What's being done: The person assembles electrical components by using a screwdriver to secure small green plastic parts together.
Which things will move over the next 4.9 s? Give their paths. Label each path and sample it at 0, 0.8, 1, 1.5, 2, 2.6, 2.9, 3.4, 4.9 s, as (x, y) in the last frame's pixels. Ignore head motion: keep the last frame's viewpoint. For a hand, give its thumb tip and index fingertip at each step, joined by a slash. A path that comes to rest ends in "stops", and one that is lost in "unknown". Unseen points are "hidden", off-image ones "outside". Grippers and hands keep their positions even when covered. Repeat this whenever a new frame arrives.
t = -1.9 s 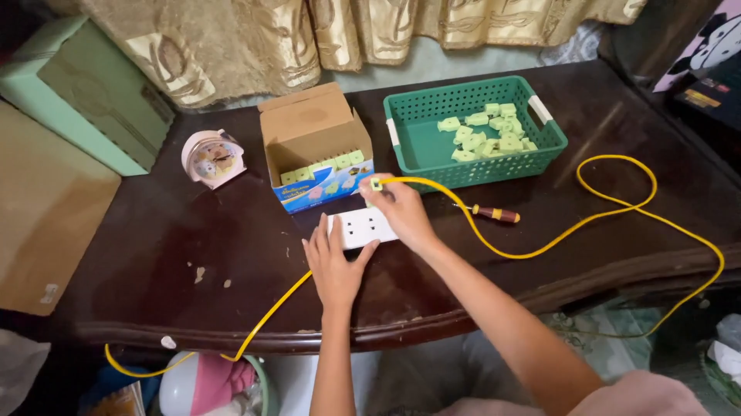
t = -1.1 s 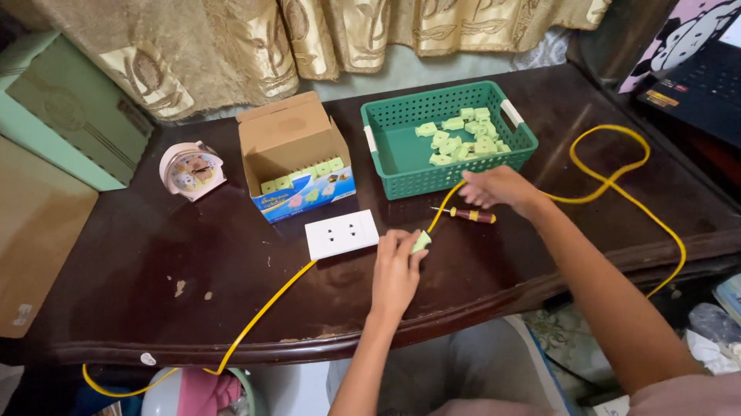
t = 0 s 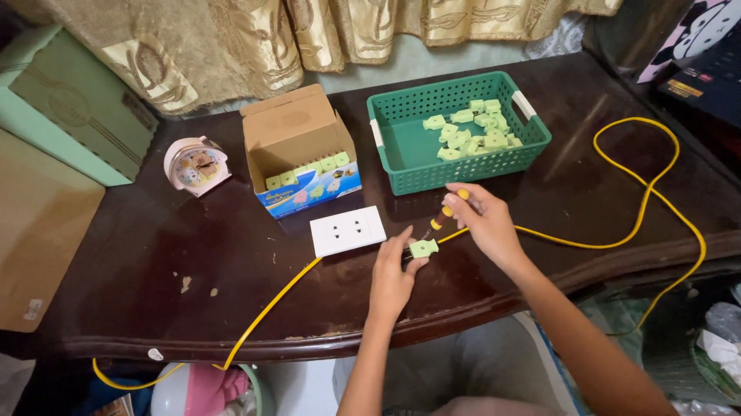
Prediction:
maroon and yellow screwdriver: (446, 213) (431, 223) (424, 229) (425, 225) (411, 226) (419, 226) stops
right hand: (450, 198)/(449, 186) (435, 217)/(422, 191) (429, 226)/(411, 195) (425, 215)/(425, 207) (413, 209)/(396, 206) (415, 212)/(420, 205) (426, 208)/(414, 206) (420, 211)/(427, 203) (424, 206)/(412, 202)

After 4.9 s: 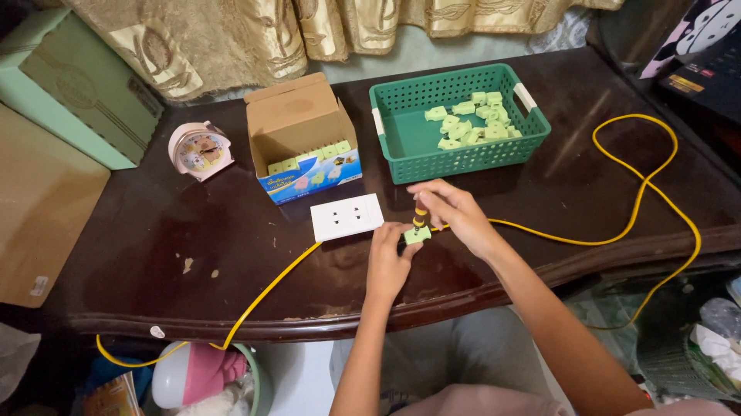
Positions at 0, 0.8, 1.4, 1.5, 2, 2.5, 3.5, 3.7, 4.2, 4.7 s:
maroon and yellow screwdriver: (420, 213) (424, 213) (420, 211) (421, 207) (421, 208) (422, 209) (427, 208) (427, 211) (428, 211) (439, 201)
right hand: (426, 196)/(413, 193) (419, 201)/(422, 194) (421, 199)/(416, 195) (430, 190)/(414, 187) (426, 190)/(412, 183) (430, 183)/(411, 181) (426, 190)/(423, 185) (419, 197)/(427, 195) (423, 196)/(427, 192) (441, 181)/(434, 182)

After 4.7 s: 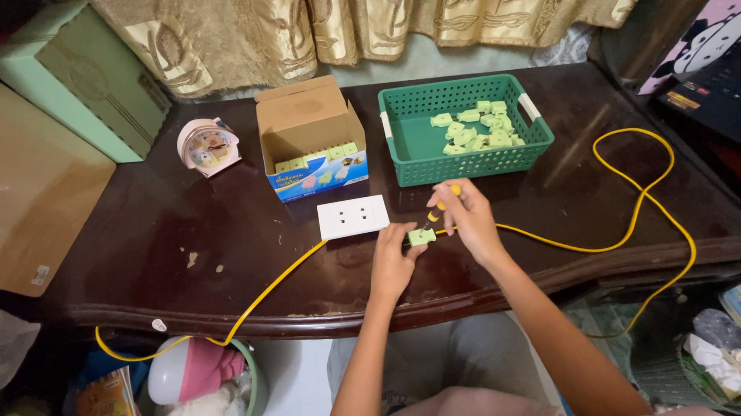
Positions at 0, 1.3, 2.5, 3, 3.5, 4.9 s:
light green plug casing: (421, 237) (431, 251) (426, 246) stops
maroon and yellow screwdriver: (441, 206) (447, 206) (475, 203) stops
yellow electrical cable: (604, 250) (604, 250) (604, 250) (608, 259) (608, 259) (610, 267)
left hand: (427, 246)/(417, 226) (450, 264)/(420, 229) (434, 258)/(420, 244) (439, 257)/(420, 227) (440, 266)/(413, 233) (385, 243)/(383, 247)
right hand: (443, 187)/(436, 187) (454, 188)/(449, 190) (452, 243)/(453, 239) (442, 250)/(445, 251) (438, 246)/(440, 247) (463, 193)/(468, 190)

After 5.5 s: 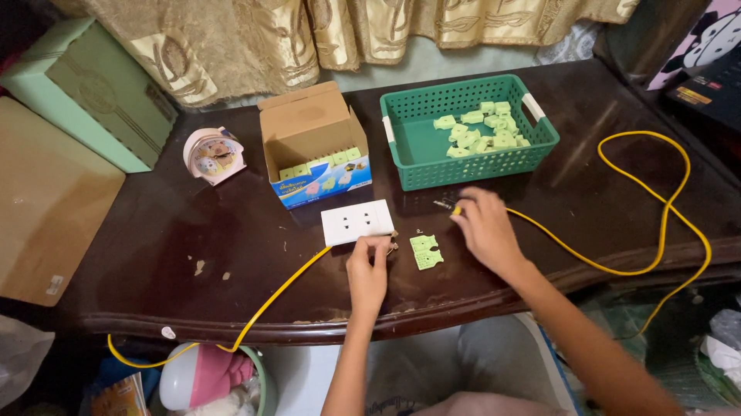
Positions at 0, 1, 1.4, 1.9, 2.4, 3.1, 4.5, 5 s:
maroon and yellow screwdriver: (463, 211) (442, 244) (443, 241) (442, 240) (442, 234) (443, 238) (440, 235) (440, 243)
small metal plug prong: (393, 239) (404, 227) (408, 228) stops
left hand: (387, 241)/(388, 247) (401, 234)/(398, 224) (404, 235)/(401, 226) (404, 236)/(401, 228) (406, 238)/(403, 228) stops
right hand: (451, 215)/(458, 206) (430, 249)/(434, 236) (430, 248)/(436, 235) (430, 246)/(436, 235) (432, 237)/(430, 226) (433, 243)/(443, 236) (430, 239)/(433, 230) (426, 249)/(430, 221)

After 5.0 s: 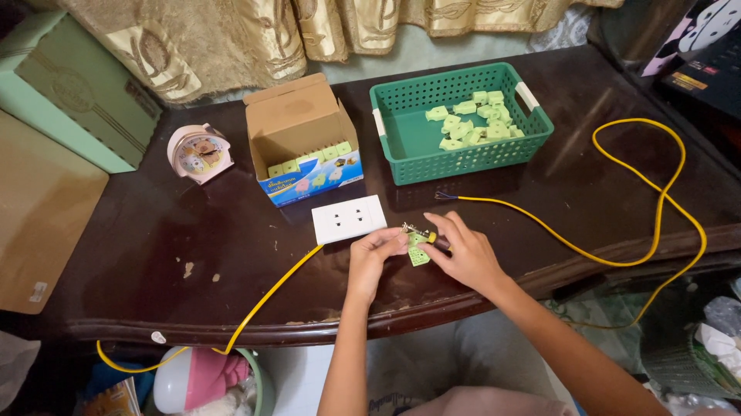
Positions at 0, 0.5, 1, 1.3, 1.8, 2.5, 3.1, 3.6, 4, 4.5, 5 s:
maroon and yellow screwdriver: (438, 240) (437, 234) (438, 234) (439, 239) (437, 233) (438, 241) (438, 241) (439, 236) (439, 237) (446, 230) (448, 229)
small metal plug prong: (405, 228) (403, 227) (406, 227) (406, 228) (404, 227) (405, 228) (406, 229) (404, 231) (404, 230) (410, 240) (413, 252)
left hand: (405, 238)/(403, 230) (403, 238)/(401, 230) (407, 239)/(404, 231) (407, 239)/(405, 231) (405, 238)/(403, 229) (407, 239)/(404, 229) (407, 241)/(405, 231) (407, 242)/(405, 230) (407, 242)/(405, 229) (406, 247)/(404, 237) (403, 261)/(413, 257)
right hand: (423, 246)/(426, 217) (425, 238)/(431, 228) (425, 236)/(426, 218) (428, 242)/(431, 226) (427, 235)/(430, 227) (427, 244)/(433, 233) (425, 246)/(430, 228) (425, 239)/(431, 233) (428, 239)/(431, 235) (435, 231)/(440, 225) (435, 229)/(441, 223)

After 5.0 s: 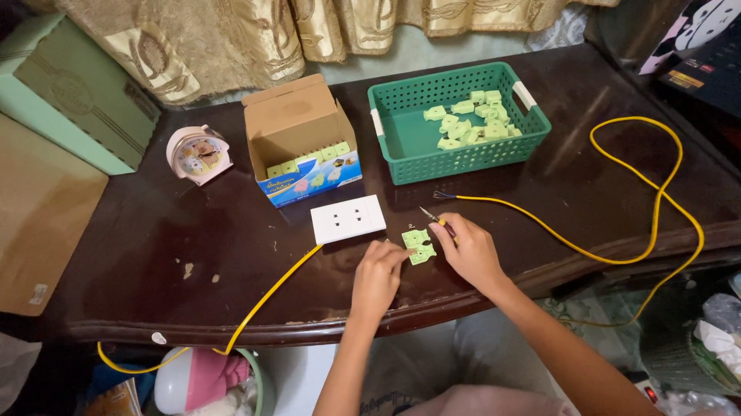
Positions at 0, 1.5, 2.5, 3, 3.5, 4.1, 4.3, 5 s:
maroon and yellow screwdriver: (447, 228) (433, 239) (435, 233) (436, 241) (435, 235) (436, 244) stops
small metal plug prong: hidden (388, 230) (399, 226) stops
left hand: (402, 259)/(412, 256) (380, 237)/(378, 241) (398, 234)/(396, 226) (400, 236)/(398, 225) stops
right hand: (434, 228)/(440, 222) (425, 246)/(427, 236) (424, 236)/(425, 227) (424, 247)/(429, 226) (422, 237)/(424, 230) (424, 246)/(433, 236) (423, 243)/(431, 234) (422, 247)/(424, 226)

